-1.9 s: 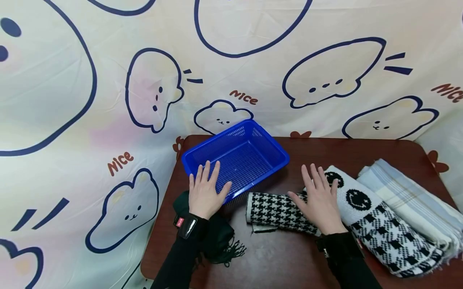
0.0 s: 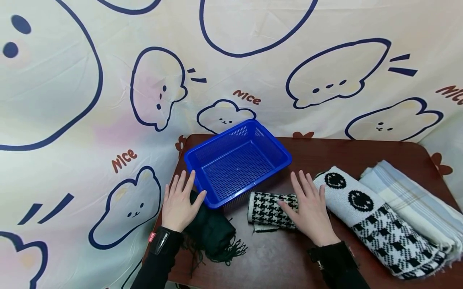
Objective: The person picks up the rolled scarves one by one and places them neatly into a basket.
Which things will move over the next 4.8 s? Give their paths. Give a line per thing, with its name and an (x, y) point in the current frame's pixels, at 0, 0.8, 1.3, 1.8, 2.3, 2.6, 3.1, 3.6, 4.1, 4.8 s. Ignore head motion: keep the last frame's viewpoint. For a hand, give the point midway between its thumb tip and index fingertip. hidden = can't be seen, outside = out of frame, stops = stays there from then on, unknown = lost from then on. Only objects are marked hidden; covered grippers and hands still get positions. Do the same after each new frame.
left hand: (207, 182) (197, 187) (192, 190) (190, 193) (190, 195) (191, 197) unknown

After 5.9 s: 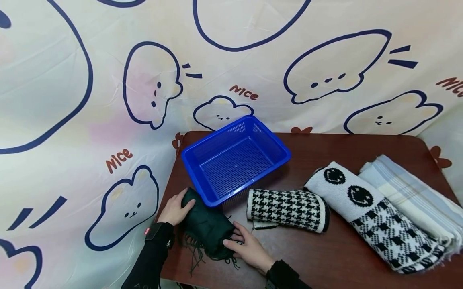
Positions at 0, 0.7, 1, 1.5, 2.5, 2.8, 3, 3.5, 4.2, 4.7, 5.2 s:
left hand: (198, 195) (196, 197) (197, 197) (194, 198) (191, 201) (191, 203) (191, 203) (190, 207) (183, 208) (184, 203) (188, 197)
right hand: (238, 230) (237, 227) (237, 227) (236, 225) (234, 223) (235, 223) (236, 222) (239, 221) (238, 219) (243, 216) (248, 209)

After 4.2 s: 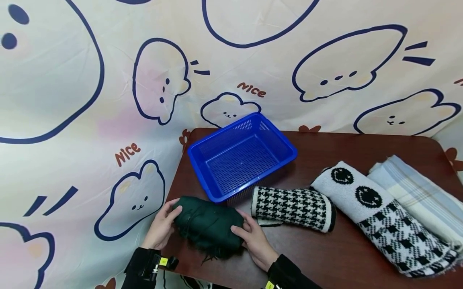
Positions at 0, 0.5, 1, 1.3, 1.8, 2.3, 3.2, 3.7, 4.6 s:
dark green rolled scarf: (209, 225) (212, 222) (216, 215) (220, 210) (229, 197) (235, 186) (238, 171) (235, 165) (237, 157)
left hand: (188, 203) (190, 198) (194, 192) (197, 187) (204, 177) (208, 169) (212, 162) (213, 161) (217, 156)
right hand: (242, 216) (247, 213) (253, 207) (257, 202) (267, 187) (272, 173) (273, 153) (269, 144) (268, 135)

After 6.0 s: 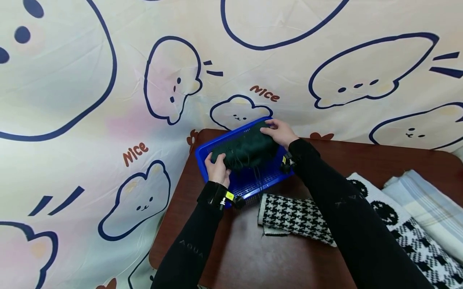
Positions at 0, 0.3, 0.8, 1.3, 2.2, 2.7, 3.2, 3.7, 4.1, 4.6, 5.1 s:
right hand: (270, 126) (268, 126) (264, 121) (262, 119) (258, 128) (258, 131) (261, 134) (264, 133) (266, 131) (269, 130) (275, 131)

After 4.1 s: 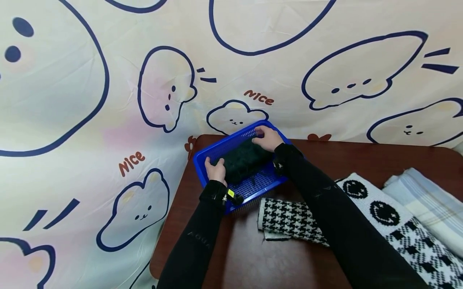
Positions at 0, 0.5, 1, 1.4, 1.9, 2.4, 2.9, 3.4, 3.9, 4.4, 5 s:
right hand: (262, 134) (264, 133) (270, 134) (277, 138) (288, 145) (301, 149) (311, 154) (315, 162) (320, 168) (321, 174) (327, 181)

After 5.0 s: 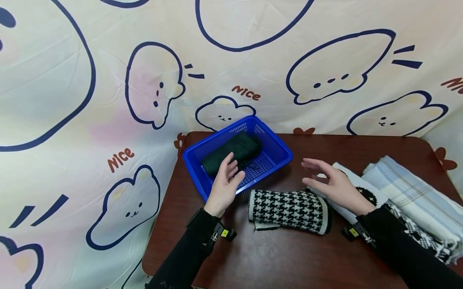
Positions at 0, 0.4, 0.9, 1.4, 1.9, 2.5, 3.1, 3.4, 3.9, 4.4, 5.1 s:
left hand: (245, 162) (248, 168) (252, 173) (257, 182) (260, 189) (262, 196) (263, 200) (261, 202) (259, 203) stops
right hand: (312, 170) (314, 175) (317, 178) (323, 186) (327, 193) (332, 199) (338, 204) (341, 207) (344, 213) stops

